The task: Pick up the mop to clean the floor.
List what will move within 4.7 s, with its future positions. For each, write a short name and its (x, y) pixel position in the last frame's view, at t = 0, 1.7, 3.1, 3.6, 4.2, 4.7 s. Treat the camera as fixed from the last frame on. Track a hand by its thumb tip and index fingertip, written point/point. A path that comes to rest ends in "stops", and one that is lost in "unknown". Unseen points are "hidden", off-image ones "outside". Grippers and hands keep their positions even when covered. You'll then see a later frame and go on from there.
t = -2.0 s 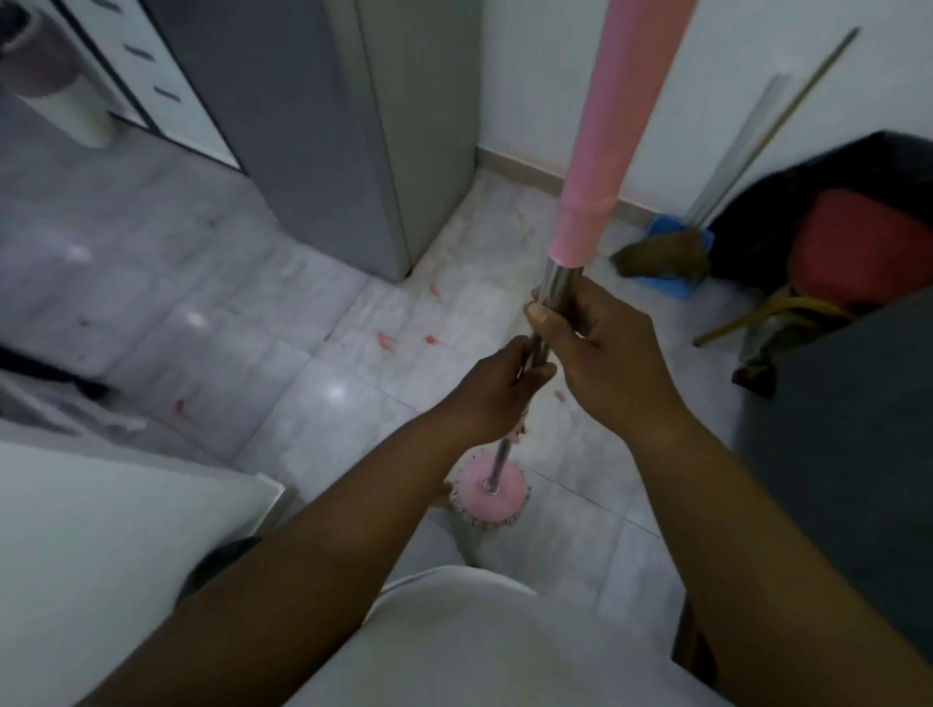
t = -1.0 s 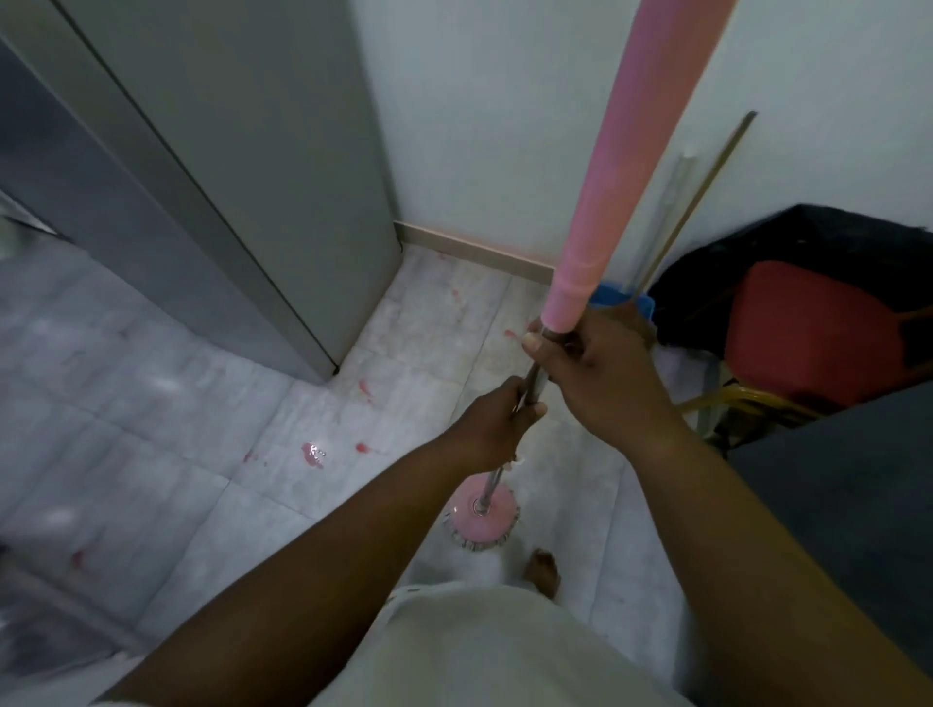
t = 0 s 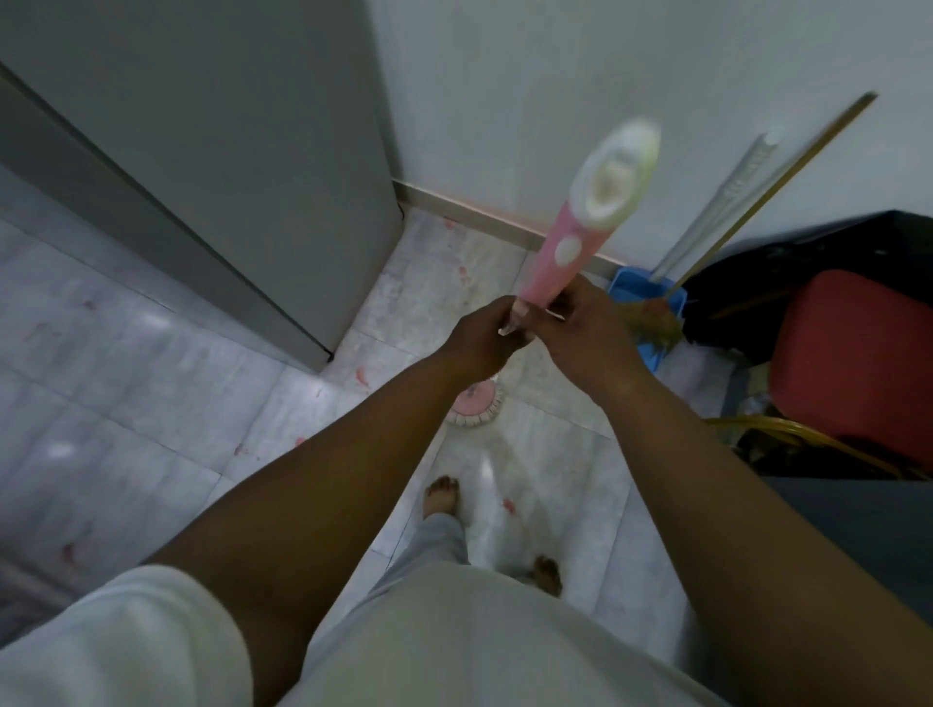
pink spin mop: (526, 305) (578, 501) (585, 500) (509, 414) (527, 419) (592, 482)
left hand: (530, 325)/(531, 307) (571, 508)/(575, 486) (556, 451)/(559, 459) (487, 373)/(493, 382) (516, 389)/(517, 397) (544, 431)/(568, 444)
right hand: (514, 302)/(533, 277) (624, 551)/(610, 511) (602, 508)/(575, 513) (516, 414)/(501, 422) (548, 422)/(530, 440) (601, 479)/(591, 488)

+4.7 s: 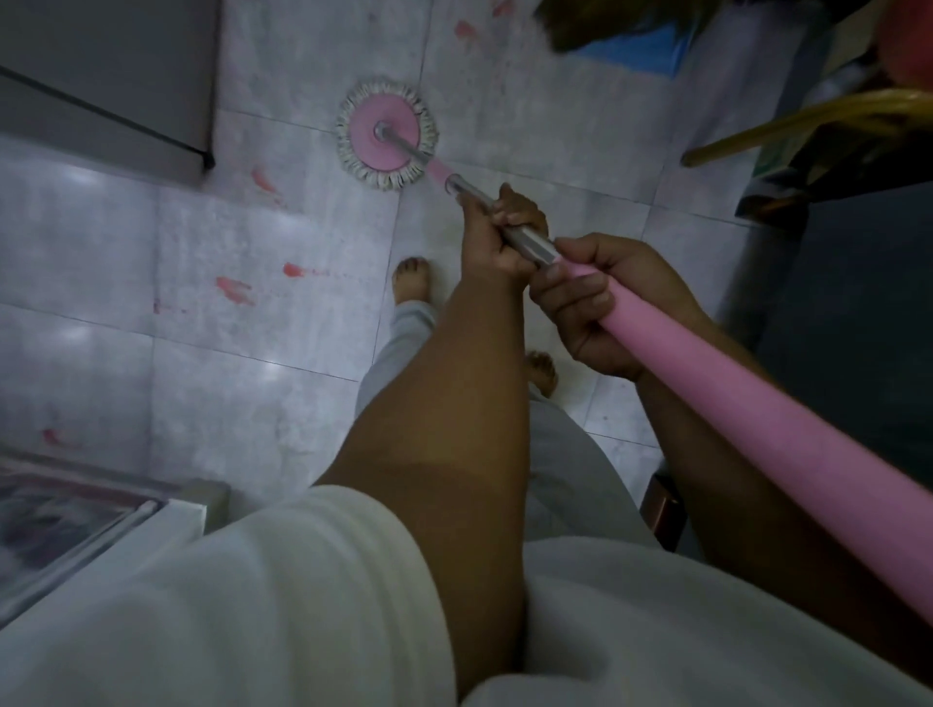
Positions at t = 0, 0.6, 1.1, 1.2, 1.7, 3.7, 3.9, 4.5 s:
pink spin mop: (548, 258) (359, 7) (496, 119) (562, 164) (523, 67) (612, 86) (563, 103) (664, 216)
left hand: (472, 188)/(510, 201) outside (438, 64)/(465, 94) (485, 95)/(514, 127) outside/(477, 21) (563, 5)/(572, 45) (532, 14)/(543, 58) (626, 116)/(635, 161)
right hand: (553, 251)/(536, 269) outside (505, 101)/(510, 122) (566, 140)/(567, 164) (516, 14)/(506, 34) (626, 47)/(604, 69) (575, 65)/(560, 92) (692, 189)/(671, 219)

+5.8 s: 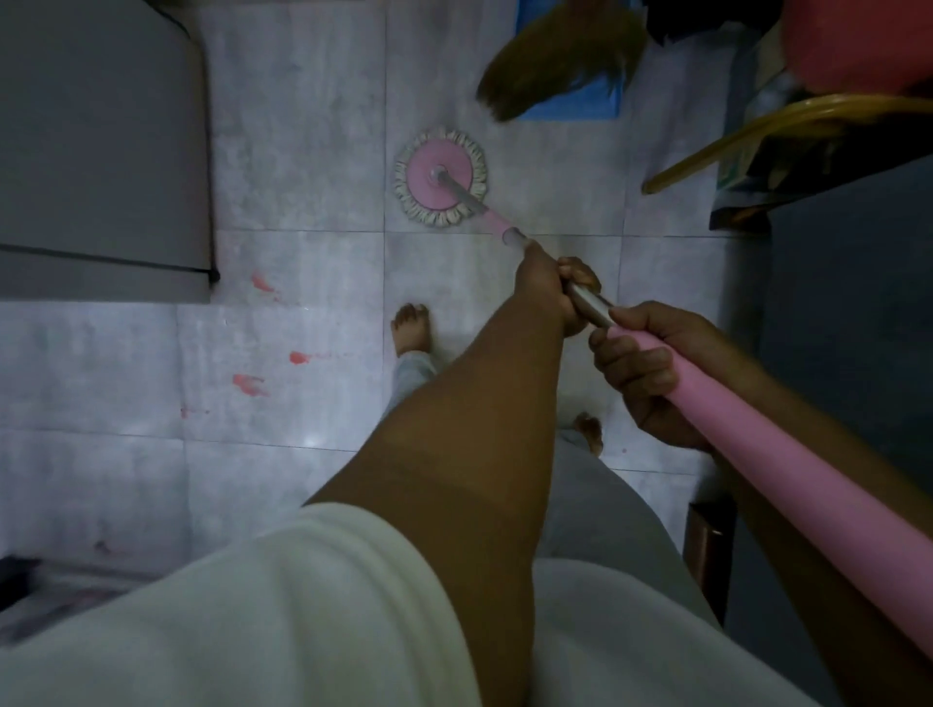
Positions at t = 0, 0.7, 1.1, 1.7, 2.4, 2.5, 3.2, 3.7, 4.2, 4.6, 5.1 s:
pink spin mop: (601, 315) (791, 419) (560, 358) (261, 252) (399, 334) (437, 362) (332, 400) (259, 388) (483, 550) (472, 565) (293, 508)
right hand: (611, 314)/(612, 338) outside (523, 362)/(534, 377) (210, 251)/(214, 264) (373, 345)/(386, 359) (424, 381)/(436, 399) (295, 417)/(298, 439) (216, 416)/(229, 430) (464, 589)/(470, 625) (441, 610)/(450, 636) (231, 541)/(242, 561)

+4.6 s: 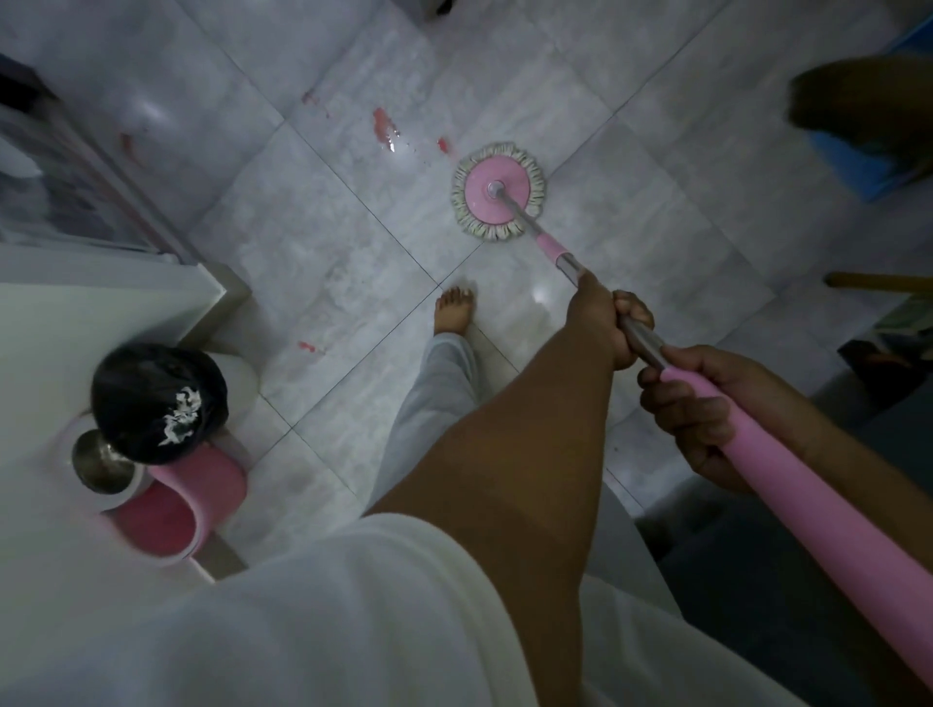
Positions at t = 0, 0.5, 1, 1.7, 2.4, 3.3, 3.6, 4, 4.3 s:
pink spin mop: (657, 360) (543, 188) (477, 85) (546, 322) (441, 267) (322, 144) (402, 248) (543, 385) (568, 379)
left hand: (600, 262)/(626, 287) (496, 113)/(515, 144) (444, 34)/(458, 59) (505, 237)/(524, 273) (409, 191)/(426, 221) (313, 96)/(316, 117) (381, 182)/(386, 209) (498, 286)/(513, 323) (517, 276)/(539, 307)
right hand: (662, 352)/(658, 376) (522, 145)/(512, 172) (457, 51)/(447, 72) (538, 319)/(527, 343) (414, 252)/(405, 272) (297, 124)/(286, 142) (381, 232)/(371, 254) (537, 379)/(522, 401) (554, 365)/(540, 389)

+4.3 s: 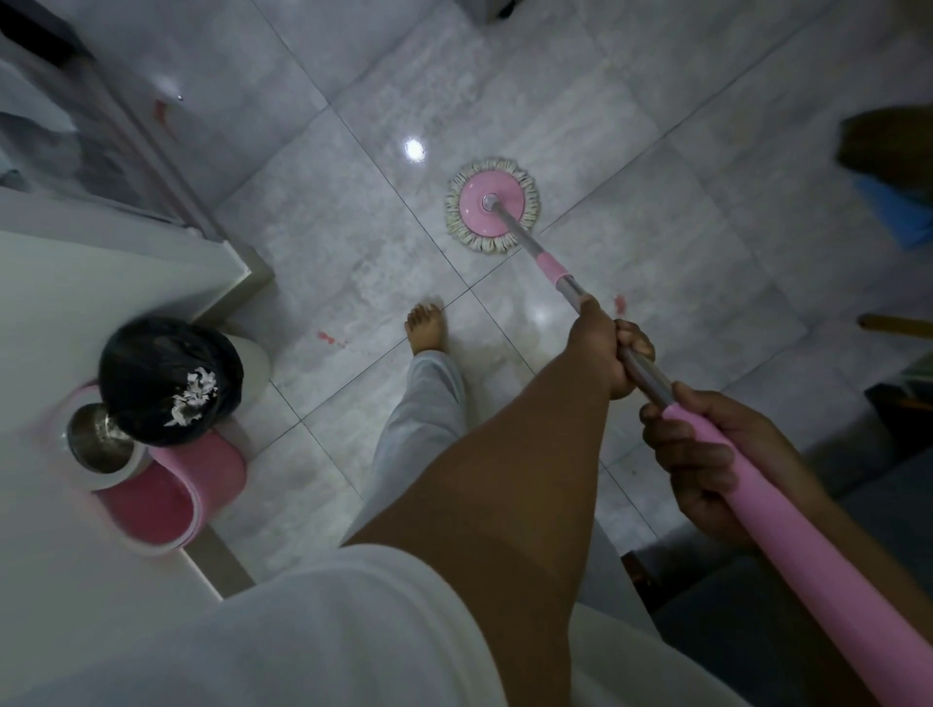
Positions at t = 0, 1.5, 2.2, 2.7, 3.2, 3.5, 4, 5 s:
pink spin mop: (663, 396) outside outside outside outside outside outside outside
left hand: (598, 284)/(623, 319) outside outside outside outside outside outside outside
right hand: (669, 381)/(650, 404) outside outside outside outside outside outside outside

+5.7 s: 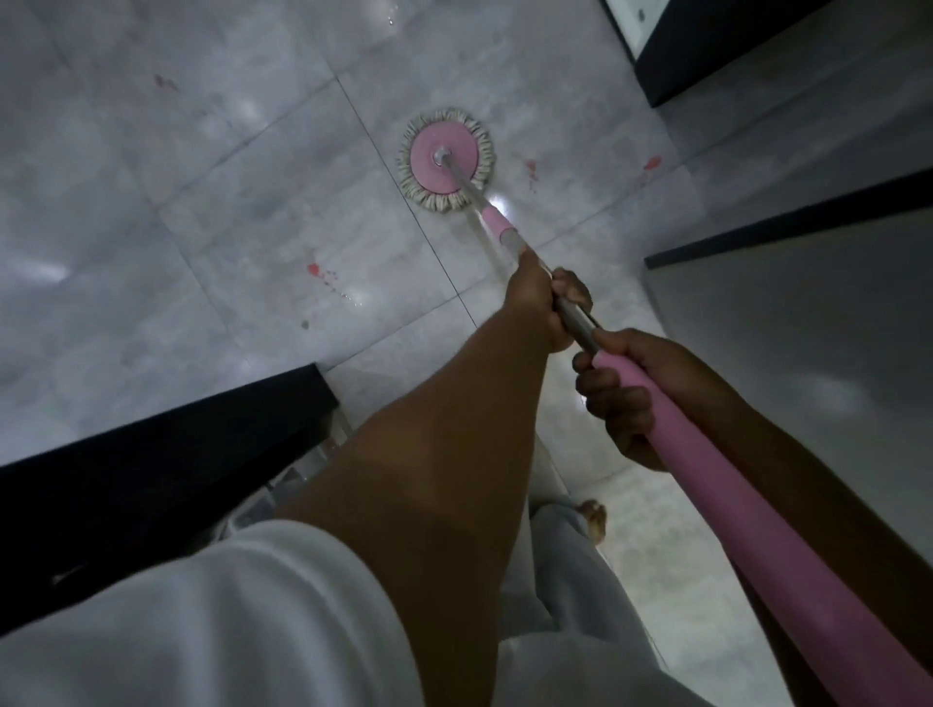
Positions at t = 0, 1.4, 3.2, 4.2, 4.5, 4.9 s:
pink spin mop: (595, 346) (759, 464) hidden hidden (675, 225) (611, 11)
left hand: (537, 243)/(557, 282) (695, 319)/(713, 376) unknown
right hand: (592, 341)/(588, 367) (786, 464)/(767, 491) unknown

